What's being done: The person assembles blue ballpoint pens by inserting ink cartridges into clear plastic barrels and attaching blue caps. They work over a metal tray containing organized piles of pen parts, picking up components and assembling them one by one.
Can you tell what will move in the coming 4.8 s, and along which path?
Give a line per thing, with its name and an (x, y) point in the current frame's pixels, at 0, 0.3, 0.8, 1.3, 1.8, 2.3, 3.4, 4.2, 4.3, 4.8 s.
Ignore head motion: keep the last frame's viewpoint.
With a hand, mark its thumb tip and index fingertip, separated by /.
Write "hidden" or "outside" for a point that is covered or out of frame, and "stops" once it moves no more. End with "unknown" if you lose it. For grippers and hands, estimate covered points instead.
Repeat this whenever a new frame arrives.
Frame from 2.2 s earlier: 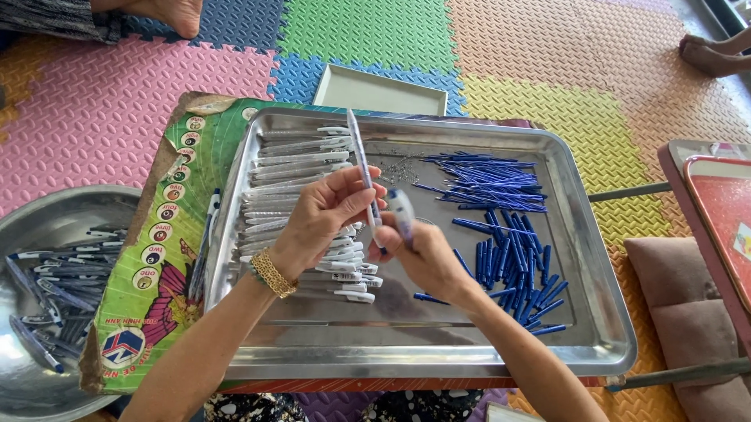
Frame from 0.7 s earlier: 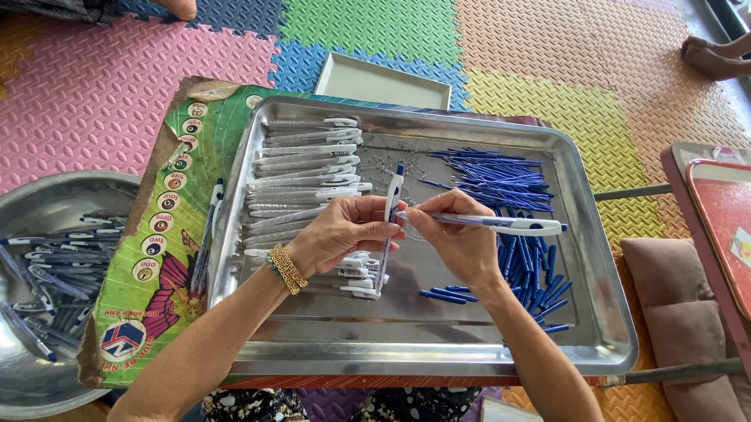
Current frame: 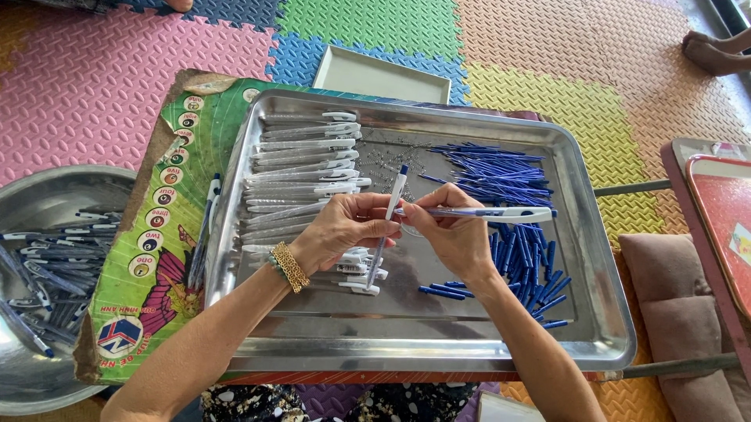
blue and white ballpoint pen: (481, 213) (465, 227) (477, 165) (565, 122) (485, 166) (475, 153) (518, 136) (516, 137) (519, 137) (543, 158)
clear-barreled ballpoint pen: (386, 226) (384, 228) (388, 233) (383, 254) (380, 213) (349, 137) hidden hidden hidden hidden
clear-barreled ballpoint pen: (207, 225) (207, 225) (207, 225) (207, 225) (207, 225) (207, 225) (207, 225) (208, 232) (199, 235) (189, 206)
left hand: (397, 229)/(402, 204) (399, 227)/(399, 209) (399, 236)/(408, 220) (401, 256)/(414, 231) (405, 216)/(418, 210) (369, 157)/(374, 156) (177, 225)/(168, 198) (195, 253)/(199, 226) (187, 251)/(190, 217) (184, 219)/(180, 181)
right hand: (404, 209)/(412, 207) (400, 212)/(408, 209) (440, 178)/(429, 173) (544, 140)/(519, 159) (476, 190)/(455, 188) (457, 178)/(453, 185) (508, 158)/(502, 158) (500, 161)/(480, 168) (502, 160)/(479, 181) (523, 157)/(492, 175)

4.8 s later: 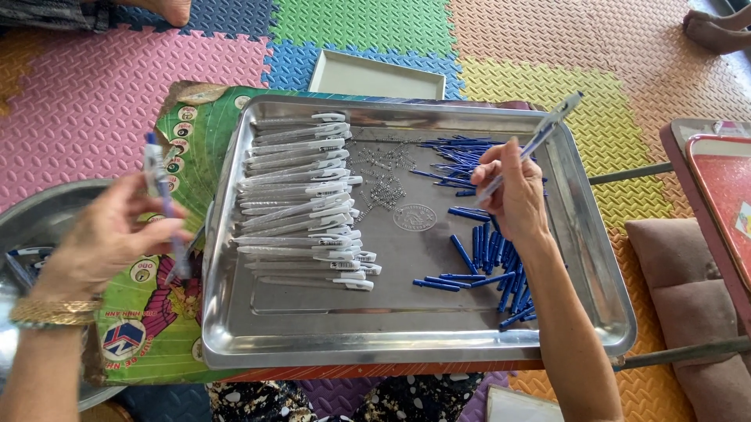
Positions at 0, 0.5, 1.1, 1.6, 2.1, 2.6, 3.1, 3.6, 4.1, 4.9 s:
blue and white ballpoint pen: (530, 147) (489, 188) (478, 209) (475, 209) (433, 280) (482, 187) (629, 141) (491, 142) (520, 145) (529, 134)
clear-barreled ballpoint pen: (167, 209) (380, 210) (385, 218) (382, 219) (376, 221) (386, 248) (379, 259) (374, 249) (358, 184) (365, 208)
blue plastic pen plunger: hidden hidden hidden hidden hidden (429, 202) (562, 180) hidden hidden hidden
thin blue ink cartridge: hidden hidden hidden hidden hidden hidden (450, 198) (436, 198) (464, 170) (451, 177)
left hand: (181, 226)/(176, 190) (397, 210)/(399, 190) (404, 228)/(406, 197) (401, 226)/(402, 200) (397, 222)/(397, 205) (404, 253)/(415, 234) (401, 262)/(418, 249) (395, 253)/(408, 236) (380, 180)/(388, 179) (427, 206)/(421, 200)
right hand: (510, 147)/(482, 167) (422, 202)/(431, 194) (408, 207)/(416, 202) (406, 209)/(412, 206) (399, 227)/(399, 231) (427, 193)/(421, 202) (586, 152)/(575, 168) (458, 169)/(446, 175) (493, 152)/(479, 157) (490, 153)/(473, 162)

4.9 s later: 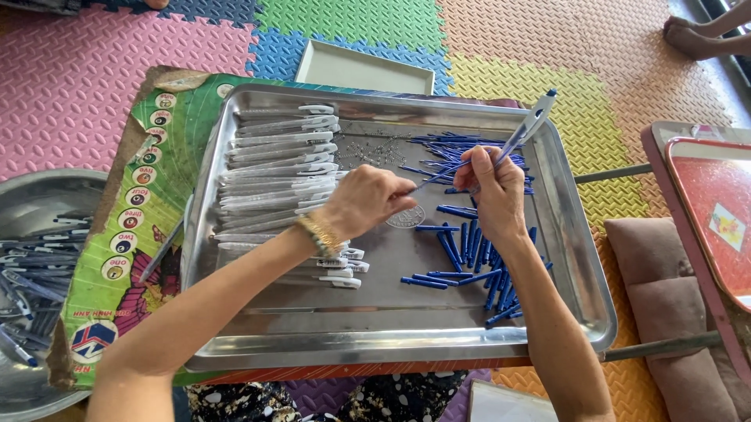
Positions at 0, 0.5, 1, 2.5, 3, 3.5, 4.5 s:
blue and white ballpoint pen: (520, 132) (561, 133) (524, 148) (486, 189) (451, 247) (485, 155) (467, 161)
clear-barreled ballpoint pen: (162, 250) (162, 250) (176, 239) (398, 204) (391, 213) (392, 227) (369, 197)
left hand: (416, 204)/(409, 197) (356, 171)/(350, 170) (175, 242)/(168, 214) (406, 206)/(413, 182) (402, 212)/(404, 191) (402, 229)/(415, 212) (383, 198)/(394, 194)
right hand: (481, 151)/(463, 159) (538, 145)/(537, 140) (522, 138)/(512, 151) (422, 188)/(432, 184) (401, 209)/(405, 212) (446, 166)/(428, 158) (442, 169)/(424, 177)

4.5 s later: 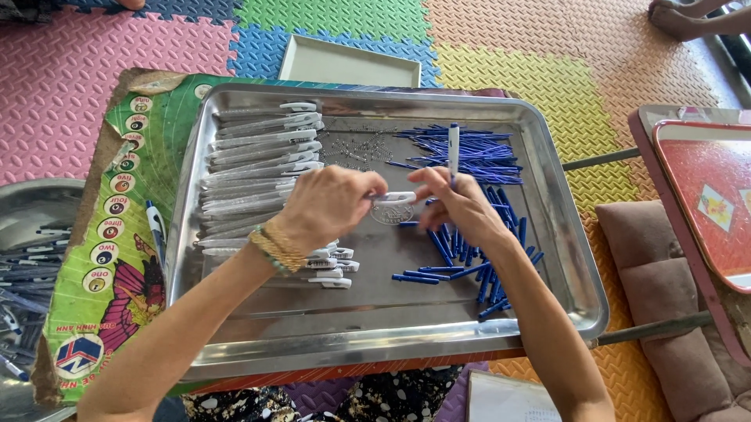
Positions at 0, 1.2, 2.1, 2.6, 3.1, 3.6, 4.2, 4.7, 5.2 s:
blue and white ballpoint pen: (453, 158) (465, 156) (484, 145) (488, 141) (405, 153) (333, 156) (460, 198) (451, 198) (405, 286)
clear-barreled ballpoint pen: (158, 240) (158, 240) (152, 243) (150, 244) (150, 173) (264, 181) (341, 223) stops
left hand: (369, 201)/(380, 196) (283, 168)/(292, 161) (254, 166)/(264, 154) (160, 246)/(142, 218) (176, 186)/(176, 152) (307, 158)/(309, 128) (365, 211)/(372, 185) (368, 222)/(375, 192) (369, 224)/(371, 198)
right hand: (428, 168)/(410, 176) (449, 167)/(447, 172) (485, 157)/(486, 135) (476, 147)/(477, 134) (376, 174)/(369, 167) (320, 179)/(317, 172) (380, 206)/(395, 193) (379, 206)/(392, 200) (368, 231)/(368, 237)

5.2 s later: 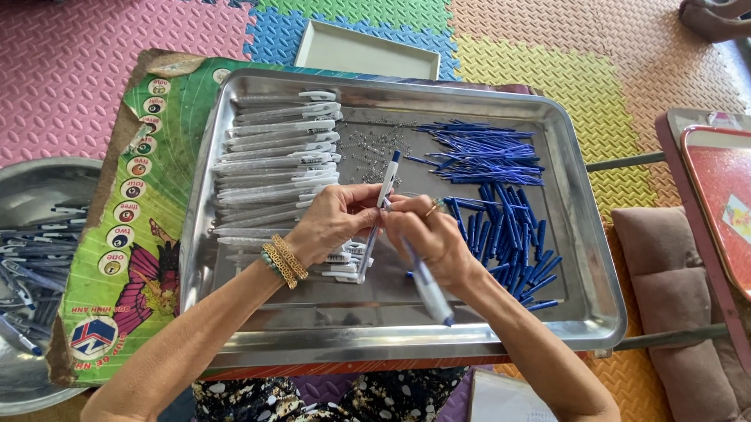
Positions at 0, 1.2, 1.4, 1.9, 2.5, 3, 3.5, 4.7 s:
blue and white ballpoint pen: (425, 279) (563, 151) (519, 176) (540, 133) (511, 141) (551, 126) (536, 131) (524, 133)
clear-barreled ballpoint pen: (378, 216) (378, 258) (378, 256) (337, 196) (294, 208) hidden hidden hidden
thin blue ink cartridge: hidden (438, 191) (438, 188) (460, 159) (438, 167) hidden hidden hidden
left hand: (391, 215)/(393, 188) (390, 253)/(413, 208) (390, 252)/(414, 206) (359, 192)/(368, 180) (302, 227)/(309, 200) (354, 166)/(362, 157) (203, 209)/(206, 183) (230, 160)/(195, 120)
right hand: (389, 222)/(389, 227) (530, 154)/(525, 181) (494, 177)/(490, 175) (502, 126)/(481, 138) (479, 136)/(457, 148) (515, 123)/(496, 130) (517, 129)/(533, 122) (502, 131)/(502, 121)

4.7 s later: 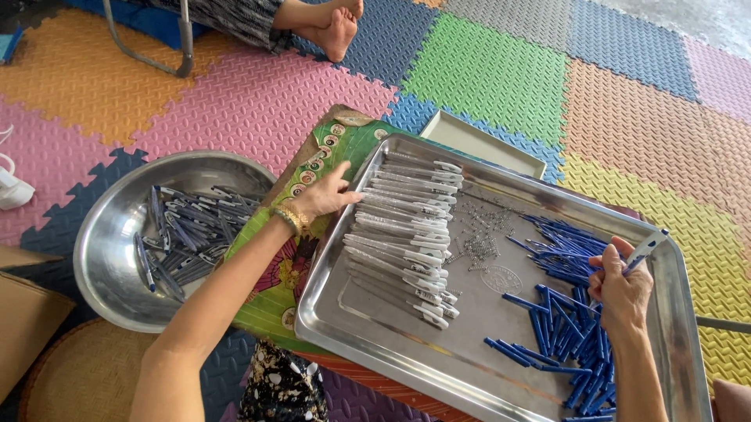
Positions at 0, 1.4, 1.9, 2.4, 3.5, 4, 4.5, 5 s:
blue and white ballpoint pen: (634, 258) (634, 246) (609, 247) (567, 247) (561, 286) (564, 284) (537, 292) (545, 312)
clear-barreled ballpoint pen: hidden hidden hidden hidden (466, 264) (468, 271) (459, 273) (451, 269)
left hand: (365, 198)/(349, 162) (265, 303)/(289, 261) unknown
right hand: (610, 248)/(611, 240) (604, 240)/(602, 232) (587, 241)/(584, 233) (542, 244)/(538, 229) (497, 267)/(501, 260) (493, 260)/(497, 259) (474, 269)/(474, 271) (513, 259)/(497, 255)

